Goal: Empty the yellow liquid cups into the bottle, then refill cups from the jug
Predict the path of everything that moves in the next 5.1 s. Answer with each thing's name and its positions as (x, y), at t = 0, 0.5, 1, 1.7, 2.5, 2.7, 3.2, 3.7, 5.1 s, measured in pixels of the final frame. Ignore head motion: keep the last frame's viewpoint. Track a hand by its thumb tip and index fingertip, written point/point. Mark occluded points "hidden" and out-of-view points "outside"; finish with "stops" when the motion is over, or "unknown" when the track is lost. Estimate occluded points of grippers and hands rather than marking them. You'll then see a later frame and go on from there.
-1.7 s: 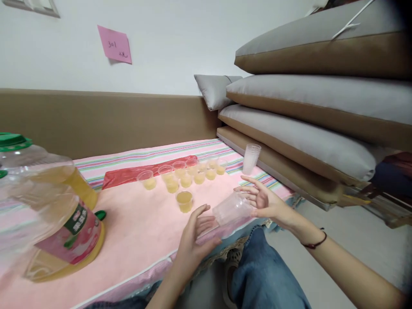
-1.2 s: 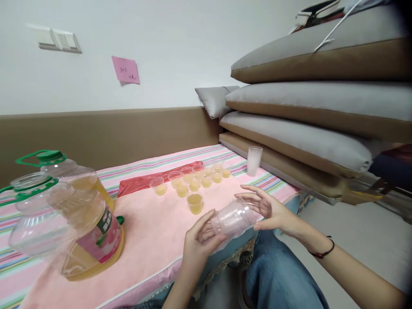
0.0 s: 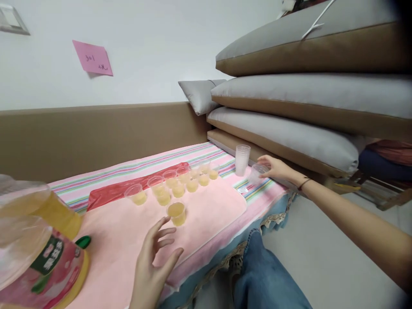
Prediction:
clear plastic cup: (213, 173) (213, 173) (213, 173) (213, 175) (216, 173) (212, 175) (197, 187) (187, 195) (170, 213)
clear plastic cup: (163, 195) (163, 195) (163, 195) (163, 195) (163, 195) (163, 195) (159, 199) (145, 224) (162, 237)
left hand: (177, 243)/(165, 220) (166, 228)/(148, 211) (163, 231)/(140, 213) (154, 237)/(147, 223) (151, 220)/(146, 212) (159, 207)/(151, 201) (164, 197)/(157, 194) (157, 218)/(142, 210) (175, 242)/(162, 221)
right hand: (259, 177)/(257, 161) (252, 173)/(252, 159) (252, 169)/(254, 155) (213, 179)/(215, 168) (214, 178)/(219, 169) (209, 180)/(214, 168) (194, 193)/(201, 178) (181, 205)/(190, 183) (184, 209)/(165, 204)

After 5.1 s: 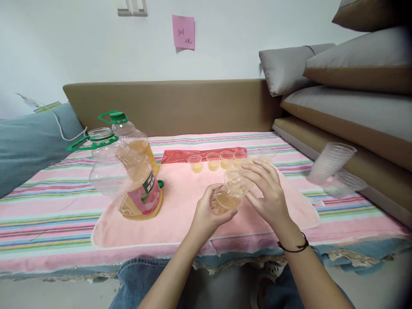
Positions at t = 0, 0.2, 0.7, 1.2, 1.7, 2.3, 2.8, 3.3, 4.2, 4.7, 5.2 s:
clear plastic cup: (239, 184) (239, 183) (244, 180) (250, 180) (255, 180) (256, 182) (244, 191) (253, 188) (374, 163) (347, 173) (343, 175)
clear plastic cup: (225, 201) (225, 202) (228, 203) (230, 206) (230, 207) (230, 205) (235, 209) (236, 210) (217, 194) (216, 190) (216, 185)
left hand: (237, 211)/(225, 188) (238, 212)/(226, 189) (240, 216)/(230, 191) (244, 221)/(231, 193) (244, 221)/(231, 194) (242, 219)/(230, 193) (250, 223)/(239, 198) (249, 225)/(236, 195) (225, 201)/(212, 183) unknown
right hand: (251, 185)/(238, 173) (251, 185)/(235, 176) (249, 187)/(235, 188) (252, 185)/(243, 188) (256, 182)/(250, 183) (259, 184)/(261, 174) (251, 193)/(239, 198) (260, 189)/(249, 188) (360, 166)/(375, 159) (350, 175)/(358, 167) (352, 171)/(354, 167)

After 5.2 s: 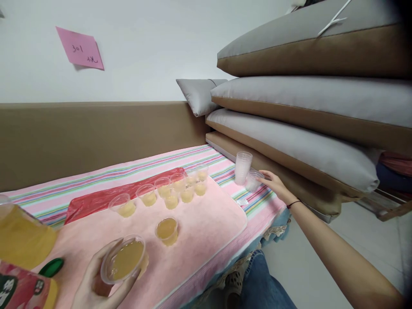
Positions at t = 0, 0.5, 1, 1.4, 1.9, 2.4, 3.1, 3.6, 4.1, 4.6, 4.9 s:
clear plastic cup: (126, 261) (122, 264) (124, 268) (126, 270) (134, 277) (138, 289) (142, 291) stops
clear plastic cup: (200, 186) (200, 186) (200, 192) (206, 196) (172, 225) (156, 244) (145, 259) (140, 263) (137, 261) (156, 251) (147, 256)
left hand: (139, 260)/(122, 243) (135, 265)/(119, 245) (137, 272)/(121, 250) (140, 277)/(125, 253) (146, 289)/(132, 257) (152, 305)/(139, 265) outside/(142, 269) stops
right hand: (256, 176)/(257, 171) (230, 188)/(232, 179) (197, 195)/(202, 185) (203, 198)/(210, 188) (167, 240)/(178, 210) (164, 248)/(160, 229) (165, 252)/(141, 249) (164, 252)/(133, 264) (157, 263)/(135, 279) (173, 244)/(153, 257) (166, 252)/(147, 264)

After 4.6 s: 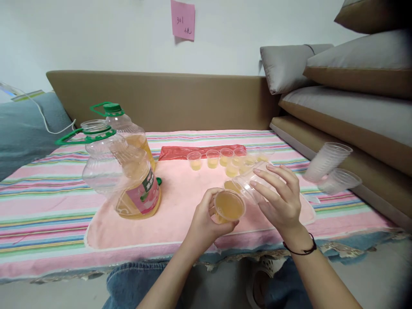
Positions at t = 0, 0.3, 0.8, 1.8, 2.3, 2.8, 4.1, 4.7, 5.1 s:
clear plastic cup: (229, 207) (229, 207) (229, 208) (222, 196) (227, 193) (224, 192) (218, 196) (213, 207) (209, 208)
clear plastic cup: (252, 183) (246, 183) (245, 179) (374, 162) (352, 167) (342, 170) (347, 180) stops
left hand: (238, 222)/(226, 195) (239, 222)/(228, 194) (238, 222)/(227, 195) (233, 203)/(218, 185) (240, 197)/(222, 183) (237, 198)/(220, 183) (228, 203)/(214, 184) (224, 220)/(211, 193) (219, 222)/(206, 195)
right hand: (258, 187)/(251, 185) (254, 189)/(247, 188) (252, 190)/(241, 192) (365, 162)/(381, 159) (343, 170)/(364, 164) (342, 164)/(363, 157) (337, 261)/(345, 243) unknown

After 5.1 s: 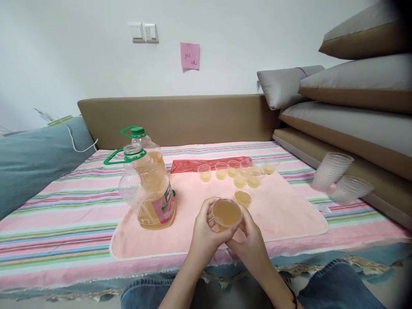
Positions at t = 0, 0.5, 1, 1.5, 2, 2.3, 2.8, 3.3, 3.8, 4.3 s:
clear plastic cup: (226, 215) (223, 214) (216, 210) (209, 181) (185, 160) (165, 150) (149, 154) stops
left hand: (236, 227)/(222, 203) (233, 228)/(220, 202) (228, 223)/(213, 197) (174, 201)/(168, 193) (160, 202)/(116, 192) (159, 203)/(118, 193) (156, 206)/(115, 193) (156, 207)/(118, 193) stops
right hand: (221, 231)/(227, 200) (212, 227)/(226, 195) (205, 222)/(219, 190) (198, 187)/(209, 168) (175, 162)/(185, 146) (154, 153)/(164, 137) (138, 157)/(148, 140) (138, 159)/(147, 141) (136, 159)/(145, 141) (137, 160)/(143, 141)

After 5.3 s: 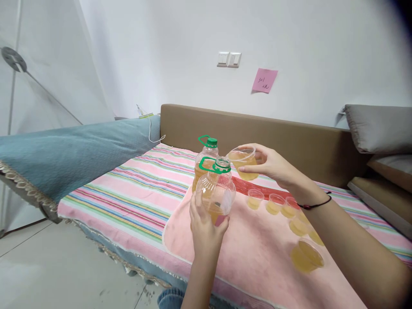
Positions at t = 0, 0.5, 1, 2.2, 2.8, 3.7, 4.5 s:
clear plastic cup: (245, 163) (245, 162) (245, 160) (243, 154) (241, 150) (224, 152) outside
right hand: (239, 169)/(236, 151) (239, 169)/(235, 149) (239, 168)/(234, 151) (237, 164)/(228, 150) (237, 166)/(229, 153) (223, 153)/(214, 161) outside

